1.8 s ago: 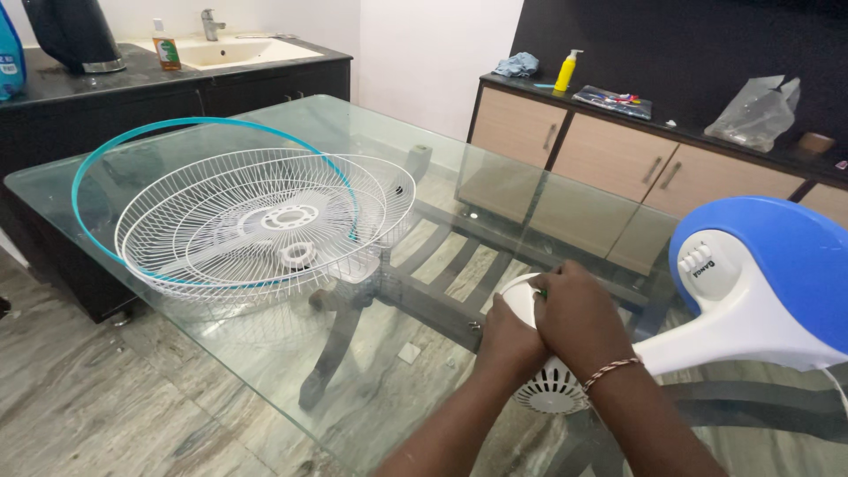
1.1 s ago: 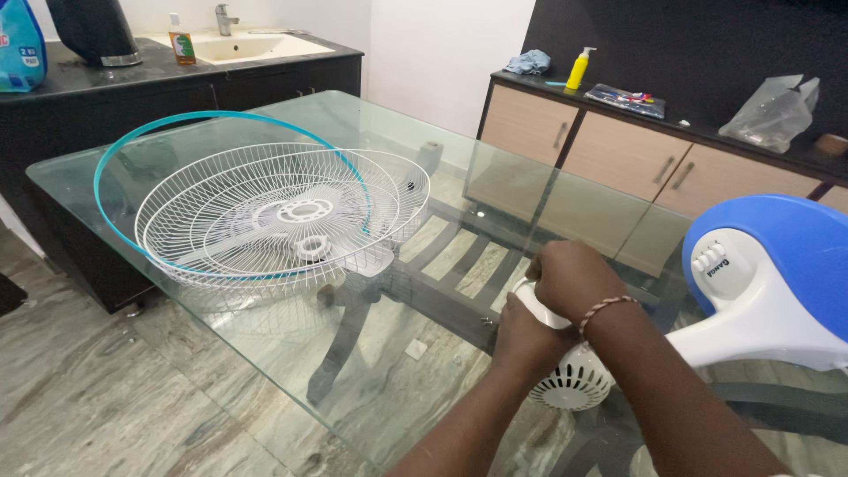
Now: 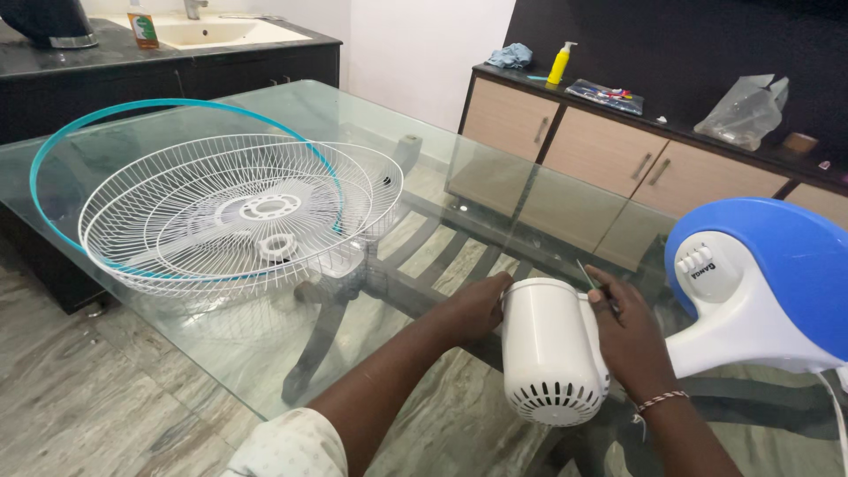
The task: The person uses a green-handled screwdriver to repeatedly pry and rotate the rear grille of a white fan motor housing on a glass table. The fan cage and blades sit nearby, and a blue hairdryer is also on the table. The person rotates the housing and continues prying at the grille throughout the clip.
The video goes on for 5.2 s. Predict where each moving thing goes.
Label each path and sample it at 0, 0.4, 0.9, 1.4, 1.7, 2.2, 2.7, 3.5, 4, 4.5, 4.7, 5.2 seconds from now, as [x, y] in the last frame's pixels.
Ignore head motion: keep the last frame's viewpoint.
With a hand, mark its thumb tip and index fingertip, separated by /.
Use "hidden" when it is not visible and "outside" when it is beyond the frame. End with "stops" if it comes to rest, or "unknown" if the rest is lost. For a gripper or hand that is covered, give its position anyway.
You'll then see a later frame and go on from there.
white and blue table fan body with motor housing: [553, 350] [556, 362] [562, 353] [562, 361] [562, 361] [553, 363] [528, 347] [532, 350] [535, 346] [533, 348] [538, 347] [527, 343]
green-handled screwdriver: [600, 290] [605, 301] [627, 313] [651, 326] [653, 329] [641, 334] [636, 309] [580, 277] [582, 273] [582, 281] stops
left hand: [501, 311]/[511, 291] [503, 326]/[518, 300] [523, 300]/[543, 282] [535, 319]/[572, 307] [591, 280]/[548, 285] [664, 289]/[588, 303] [568, 276]/[556, 262] [562, 262]/[515, 296] [564, 291]/[528, 303] [534, 294]/[512, 301] [533, 294]/[514, 302] [522, 285]/[506, 297]
right hand: [593, 294]/[590, 269] [595, 304]/[593, 280] [631, 330]/[628, 306] [647, 345]/[651, 309] [650, 345]/[654, 320] [632, 355]/[642, 317] [640, 319]/[635, 301] [570, 279]/[548, 299] [572, 274]/[551, 294] [567, 287]/[552, 299] [563, 285]/[556, 305] [555, 286]/[564, 319]

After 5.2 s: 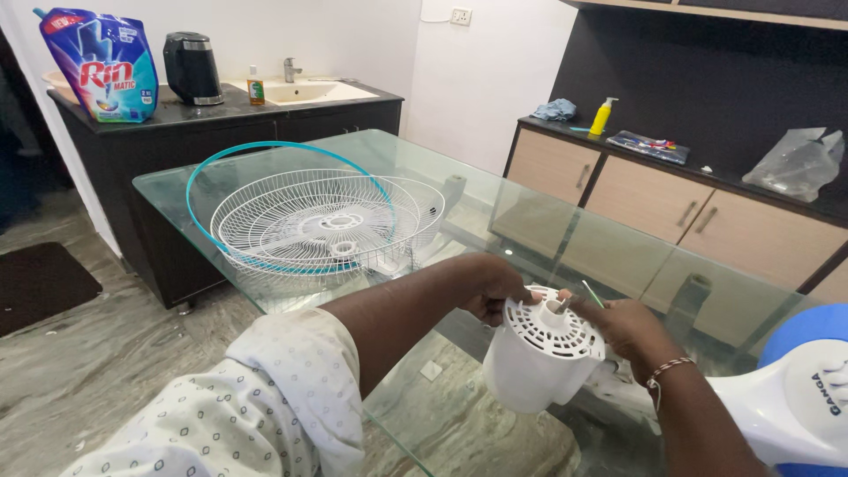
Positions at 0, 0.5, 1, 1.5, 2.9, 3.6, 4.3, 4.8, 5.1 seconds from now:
white and blue table fan body with motor housing: [542, 351] [546, 346] [546, 344] [543, 347] [536, 344] [544, 351] [549, 348] [556, 340] [558, 340]
green-handled screwdriver: [595, 297] [605, 309] [618, 324] [626, 354] [613, 346] [617, 337] [624, 352] [589, 385] [618, 364]
left hand: [541, 299]/[526, 309] [543, 291]/[529, 305] [544, 288]/[527, 302] [542, 288]/[524, 300] [571, 339]/[564, 322] [571, 330]/[564, 318] [560, 347]/[566, 326] [572, 367]/[560, 328] [572, 370]/[561, 331]
right hand: [569, 299]/[578, 332] [602, 308]/[617, 345] [588, 320]/[615, 360] [584, 326]/[606, 344] [583, 351]/[579, 346] [587, 330]/[579, 334] [585, 346]/[581, 341] [575, 381]/[614, 362] [612, 367]/[624, 356]

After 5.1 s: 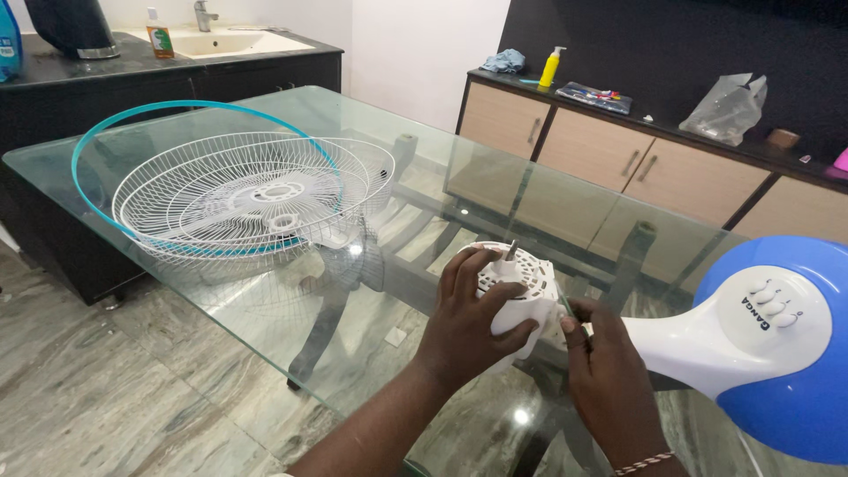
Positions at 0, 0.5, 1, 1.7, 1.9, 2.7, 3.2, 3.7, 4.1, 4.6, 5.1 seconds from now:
white and blue table fan body with motor housing: [514, 299] [513, 299] [510, 300] [510, 295] [511, 296] [494, 298] stops
green-handled screwdriver: [572, 315] [587, 347] [586, 346] hidden hidden [519, 274] [508, 252] [511, 249] [514, 252] [519, 260] [520, 242]
left hand: [529, 326]/[517, 290] [529, 320]/[514, 289] [529, 313]/[506, 290] [529, 314]/[512, 291] [533, 312]/[515, 292] [526, 322]/[468, 246] [516, 326]/[467, 253] [519, 323]/[475, 252] [521, 336]/[465, 258] [519, 337]/[472, 256] [508, 329]/[481, 254]
right hand: [567, 319]/[577, 307] [570, 339]/[565, 303] [567, 337]/[561, 303] [556, 333]/[555, 302] [557, 333]/[556, 307] [488, 327]/[507, 256] [469, 328]/[491, 219] [462, 304]/[502, 225] [465, 310]/[499, 230] [469, 316]/[505, 246] [468, 300]/[518, 226]

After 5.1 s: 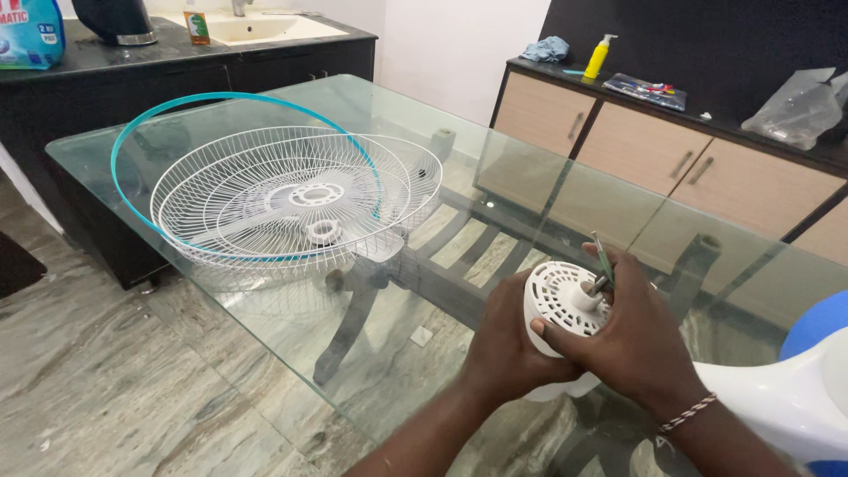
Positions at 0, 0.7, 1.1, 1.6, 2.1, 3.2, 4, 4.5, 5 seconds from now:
white and blue table fan body with motor housing: [564, 325] [555, 321] [556, 328] [555, 327] [545, 324] [555, 301] [559, 308] [540, 316] [539, 305]
green-handled screwdriver: [604, 265] hidden hidden [521, 243] hidden [602, 285] [603, 290] [596, 286] [602, 277]
left hand: [584, 364]/[554, 274] [555, 366]/[531, 261] [556, 370]/[532, 268] [556, 374]/[537, 270] [546, 369]/[527, 269] [588, 344]/[575, 321] [562, 302]/[568, 278] [543, 292]/[542, 274] [532, 272]/[560, 249]
right hand: [539, 327]/[599, 245] [518, 238]/[538, 264] [490, 255]/[521, 279] [497, 254]/[527, 281] [570, 292]/[558, 306] [605, 296]/[594, 282] [548, 328]/[602, 270] [541, 323]/[584, 284] [553, 302]/[578, 292]

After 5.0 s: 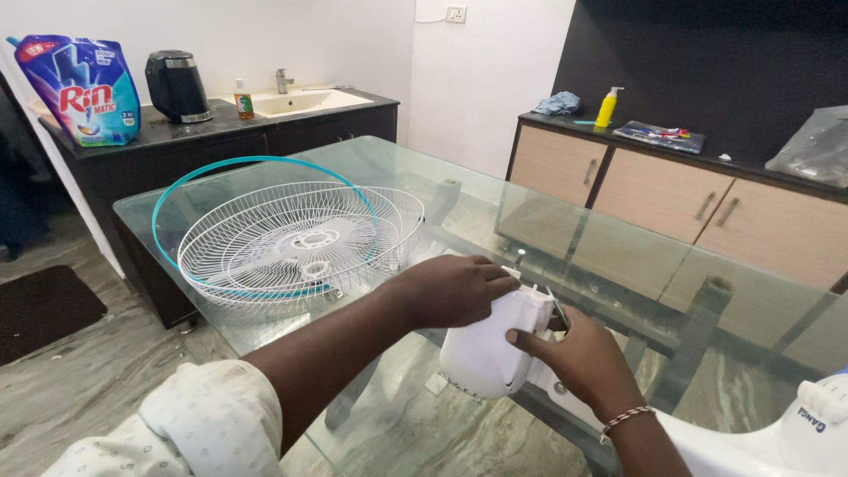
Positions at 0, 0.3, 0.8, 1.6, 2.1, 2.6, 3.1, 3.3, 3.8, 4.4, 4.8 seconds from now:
white and blue table fan body with motor housing: [496, 338] [494, 338] [491, 349] [492, 351] [502, 344] [524, 333] [525, 348] [523, 348] [532, 330] [546, 312] [535, 298]
green-handled screwdriver: [559, 311] [561, 313] [559, 320] [559, 319] [571, 318] [600, 304] [604, 313] [613, 321] [618, 305] [628, 301] [607, 299]
left hand: [484, 305]/[510, 283] [487, 293]/[498, 277] [523, 306]/[526, 297] [523, 305]/[520, 301] [483, 288]/[496, 281] [498, 283]/[504, 270] [488, 291]/[494, 275] [485, 286]/[492, 267] [491, 272]/[498, 249] [506, 291]/[520, 261] [527, 322]/[515, 249]
right hand: [506, 334]/[542, 328] [511, 332]/[542, 326] [509, 336]/[531, 344] [516, 321]/[549, 324] [531, 316]/[562, 325] [563, 308]/[590, 317] [574, 326]/[593, 320] [569, 342]/[599, 324] [575, 337]/[589, 310] [580, 336]/[599, 285] [557, 337]/[590, 281]

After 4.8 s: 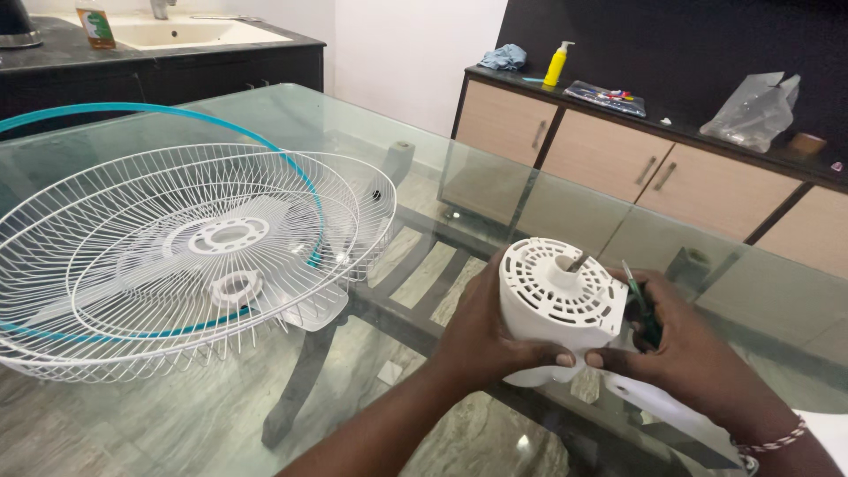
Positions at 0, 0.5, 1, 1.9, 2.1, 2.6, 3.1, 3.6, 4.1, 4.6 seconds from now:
green-handled screwdriver: [641, 305] [633, 310] [629, 308] [543, 352] [529, 332] [538, 327] [545, 322] [582, 338] [585, 255] [610, 247]
left hand: [571, 355]/[537, 249] [577, 343]/[541, 253] [546, 327]/[514, 245] [561, 356]/[523, 248] [560, 352]/[521, 249] [543, 333]/[510, 258] [560, 334]/[515, 253] [576, 362]/[523, 257] [560, 371]/[539, 258] [553, 371]/[531, 253]
right hand: [587, 358]/[610, 279] [584, 340]/[606, 280] [566, 331]/[608, 263] [530, 373]/[549, 352] [527, 355]/[538, 334] [531, 352]/[553, 335] [539, 336]/[560, 323] [564, 326]/[577, 308] [622, 270]/[605, 254] [609, 237]/[595, 242]

